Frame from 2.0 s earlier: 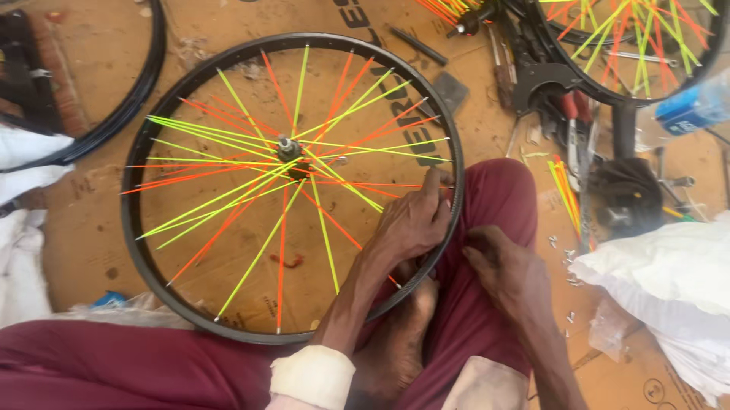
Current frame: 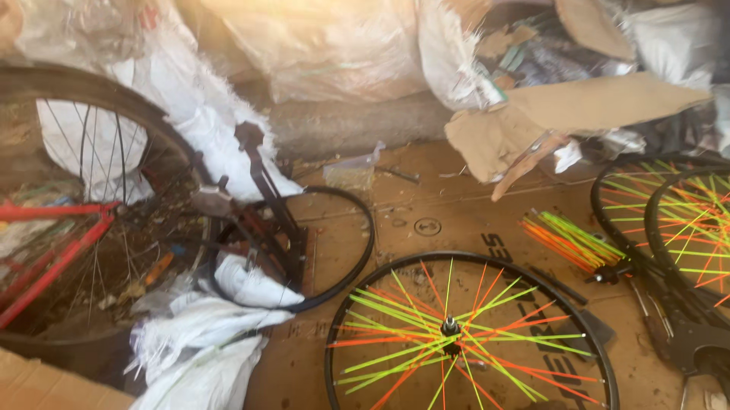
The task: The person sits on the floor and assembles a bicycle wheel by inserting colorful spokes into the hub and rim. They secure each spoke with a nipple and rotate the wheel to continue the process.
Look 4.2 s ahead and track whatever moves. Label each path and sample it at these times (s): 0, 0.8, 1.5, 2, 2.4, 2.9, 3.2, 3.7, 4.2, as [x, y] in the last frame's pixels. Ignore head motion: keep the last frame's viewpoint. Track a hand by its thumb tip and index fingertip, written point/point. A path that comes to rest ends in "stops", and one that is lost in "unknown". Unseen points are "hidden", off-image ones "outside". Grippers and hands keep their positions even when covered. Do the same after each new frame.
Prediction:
black bicycle wheel with neon spokes: hidden [459, 357] [466, 360] [452, 361] [446, 362] [447, 358] [451, 359] [444, 359] [455, 367]
right hand: [618, 348]/[627, 344] outside outside outside outside outside outside outside outside

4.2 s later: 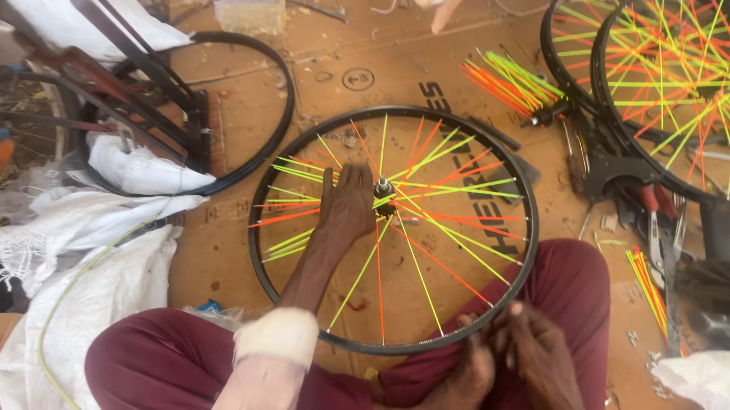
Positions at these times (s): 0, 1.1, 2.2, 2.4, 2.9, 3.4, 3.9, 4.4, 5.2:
black bicycle wheel with neon spokes: [391, 224] [346, 221] [350, 231] [357, 234] [374, 230] [364, 231] stops
handful of silver spoke nipples: hidden hidden [642, 226] [605, 247] [540, 284] [536, 292] [531, 302] [522, 297] [516, 293]
left hand: [381, 208]/[363, 164] [323, 236]/[327, 218] [354, 231]/[359, 228] [368, 241]/[368, 228] [425, 237]/[421, 242] [464, 247]/[456, 245] [488, 276]/[485, 274] [484, 277]/[481, 277] [491, 270]/[485, 252]
right hand: [510, 305]/[497, 320] [651, 202]/[624, 187] [645, 226]/[645, 206] [570, 248]/[566, 237] [544, 256]/[535, 253] [523, 287]/[519, 276] [502, 293]/[505, 289] [496, 290]/[500, 286] [495, 285]/[493, 281]

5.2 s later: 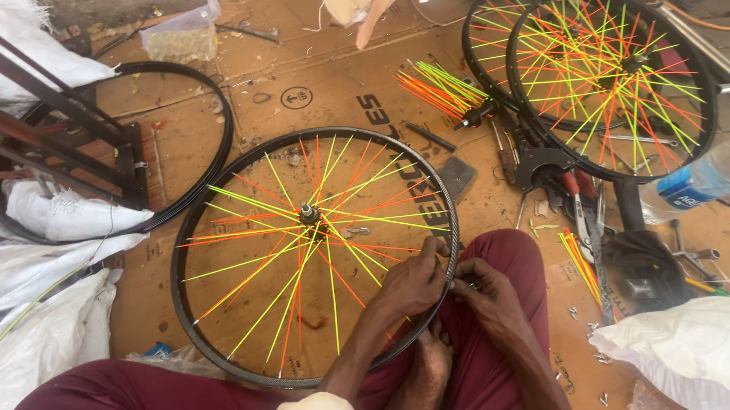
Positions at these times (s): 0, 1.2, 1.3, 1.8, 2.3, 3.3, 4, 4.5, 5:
black bicycle wheel with neon spokes: [314, 248] [320, 247] [321, 247] [327, 244] [315, 246] [316, 248] [318, 249] [328, 240] [337, 238]
handful of silver spoke nipples: [471, 286] [483, 291] [483, 291] [483, 289] [484, 287] [482, 298] [477, 295] [479, 288] hidden
left hand: [444, 268]/[438, 251] [449, 267]/[443, 248] [450, 289]/[438, 266] [460, 269]/[442, 267] [442, 271]/[445, 264] [448, 267]/[449, 249] [444, 268]/[446, 247] [446, 263]/[445, 241] [323, 234]/[309, 206]
right hand: [451, 281]/[449, 277] [486, 278]/[477, 271] [485, 277]/[477, 271] [488, 276]/[484, 264] [459, 284]/[462, 281] [461, 290]/[458, 282] [456, 287]/[453, 281] [460, 280]/[457, 275] [442, 294]/[448, 314]

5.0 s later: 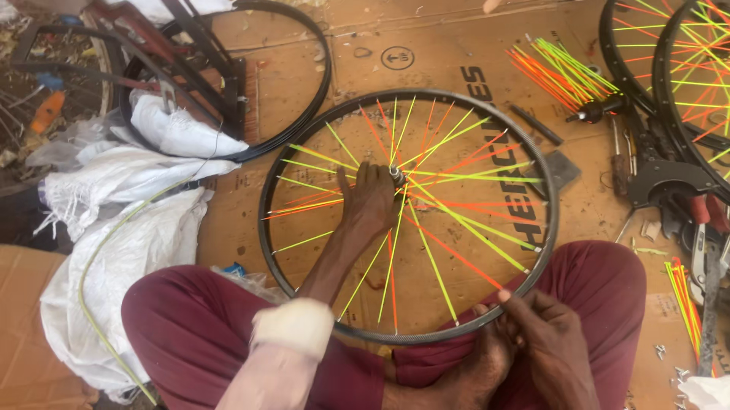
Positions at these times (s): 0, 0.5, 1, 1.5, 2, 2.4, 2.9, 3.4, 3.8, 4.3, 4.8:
black bicycle wheel with neon spokes: [407, 210] [413, 212] [411, 211] [410, 209] [400, 209] [388, 208] [388, 209] [390, 207] [390, 207] [394, 208] [389, 211]
handful of silver spoke nipples: hidden hidden hidden hidden hidden hidden [570, 299] [569, 300] [587, 294] [611, 285] [636, 275]
left hand: [393, 203]/[385, 172] [376, 201]/[382, 178] [376, 217]/[383, 195] [394, 218]/[381, 212] [463, 223]/[441, 231] [514, 257]/[514, 253] [522, 264]/[516, 254] [533, 266]/[526, 246] [531, 259]/[528, 238] [527, 262]/[528, 236] [524, 275]/[527, 249]
right hand: [506, 292]/[507, 314] [551, 250]/[548, 263] [544, 250]/[541, 263] [555, 272]/[551, 260] [570, 272]/[564, 266] [546, 283]/[546, 275] [538, 286]/[543, 284] [538, 282]/[539, 281] [556, 282]/[554, 272] [574, 290]/[566, 282] [635, 279]/[642, 263]

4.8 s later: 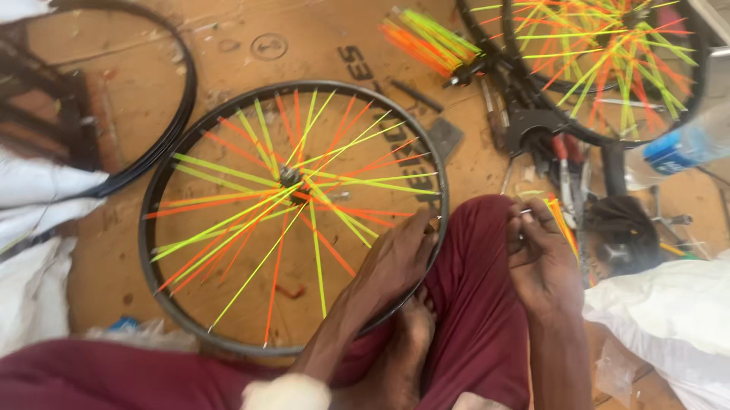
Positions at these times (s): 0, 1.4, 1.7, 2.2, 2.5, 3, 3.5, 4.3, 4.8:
black bicycle wheel with neon spokes: [294, 211] [293, 213] [293, 212] [303, 209] [309, 203] [317, 200] stops
handful of silver spoke nipples: [524, 216] [464, 261] [465, 262] [468, 260] [470, 258] [474, 254] [470, 254] hidden hidden
left hand: [434, 241]/[433, 216] [425, 238]/[426, 232] [424, 239]/[426, 231] [439, 235]/[435, 217] [439, 234]/[439, 205] [443, 223]/[442, 200] [442, 230]/[439, 205] [282, 201]/[291, 173] [300, 207]/[283, 222]
right hand: [523, 220]/[526, 205] [441, 254]/[445, 247] [438, 251]/[441, 248] [444, 252]/[443, 244] [448, 249]/[445, 241] [449, 244]/[447, 236] [448, 243]/[445, 237] [461, 251]/[455, 242] [456, 246]/[456, 241]

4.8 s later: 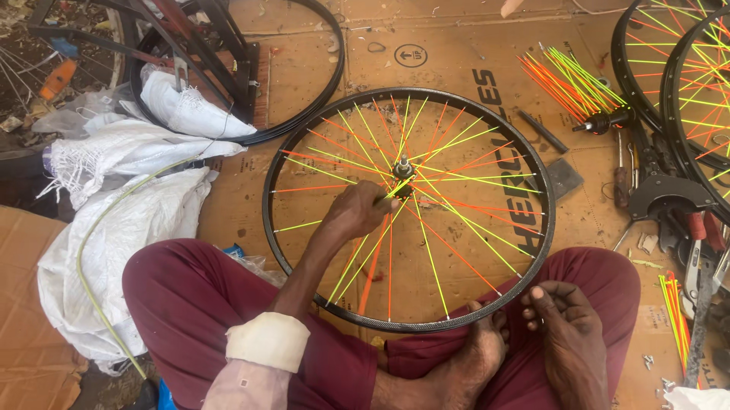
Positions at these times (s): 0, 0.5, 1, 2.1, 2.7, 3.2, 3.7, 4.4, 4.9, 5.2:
black bicycle wheel with neon spokes: [407, 203] [407, 202] [406, 203] [385, 206] [383, 206] [383, 205] [382, 205] [381, 204] [389, 204] [389, 204]
handful of silver spoke nipples: hidden hidden hidden [547, 287] hidden hidden hidden [560, 299] [549, 297] [541, 293]
left hand: [392, 205]/[372, 214] [407, 218]/[392, 194] [391, 165]/[408, 169] [466, 231]/[427, 222] [510, 273]/[514, 267] [514, 278]/[518, 258] [518, 267]/[519, 251] [512, 272]/[521, 248] [505, 295]/[484, 272] [516, 296]/[497, 269]
right hand: [538, 292]/[537, 288] [534, 289]/[535, 286] [518, 299]/[514, 303] [550, 295]/[547, 282] [523, 297]/[525, 293] [522, 291]/[525, 285] [555, 294]/[547, 287] [564, 300]/[563, 282] [556, 304]/[553, 291] [545, 299]/[543, 286]

